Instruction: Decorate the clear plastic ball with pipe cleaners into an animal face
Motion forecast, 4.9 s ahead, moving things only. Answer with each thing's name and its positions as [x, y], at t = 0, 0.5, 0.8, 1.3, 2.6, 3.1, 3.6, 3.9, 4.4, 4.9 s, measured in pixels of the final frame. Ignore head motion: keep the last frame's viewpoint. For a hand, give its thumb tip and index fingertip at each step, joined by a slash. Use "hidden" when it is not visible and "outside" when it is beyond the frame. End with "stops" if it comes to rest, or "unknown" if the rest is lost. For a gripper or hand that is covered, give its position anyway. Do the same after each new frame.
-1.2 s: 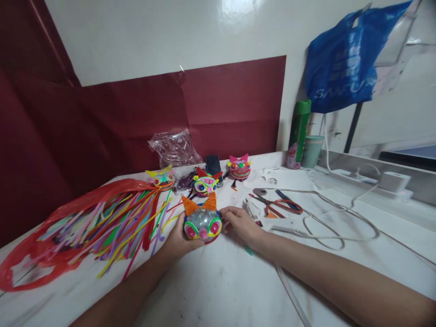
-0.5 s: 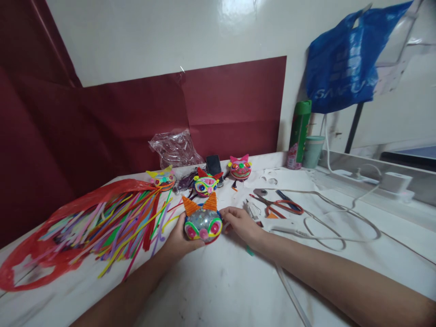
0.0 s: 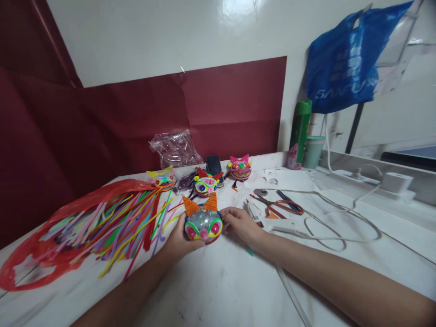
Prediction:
left hand: [204, 241]/[193, 212] [204, 241]/[194, 212] [205, 241]/[196, 214] [205, 240]/[195, 212] [201, 231]/[193, 210] [192, 229]/[190, 208] unknown

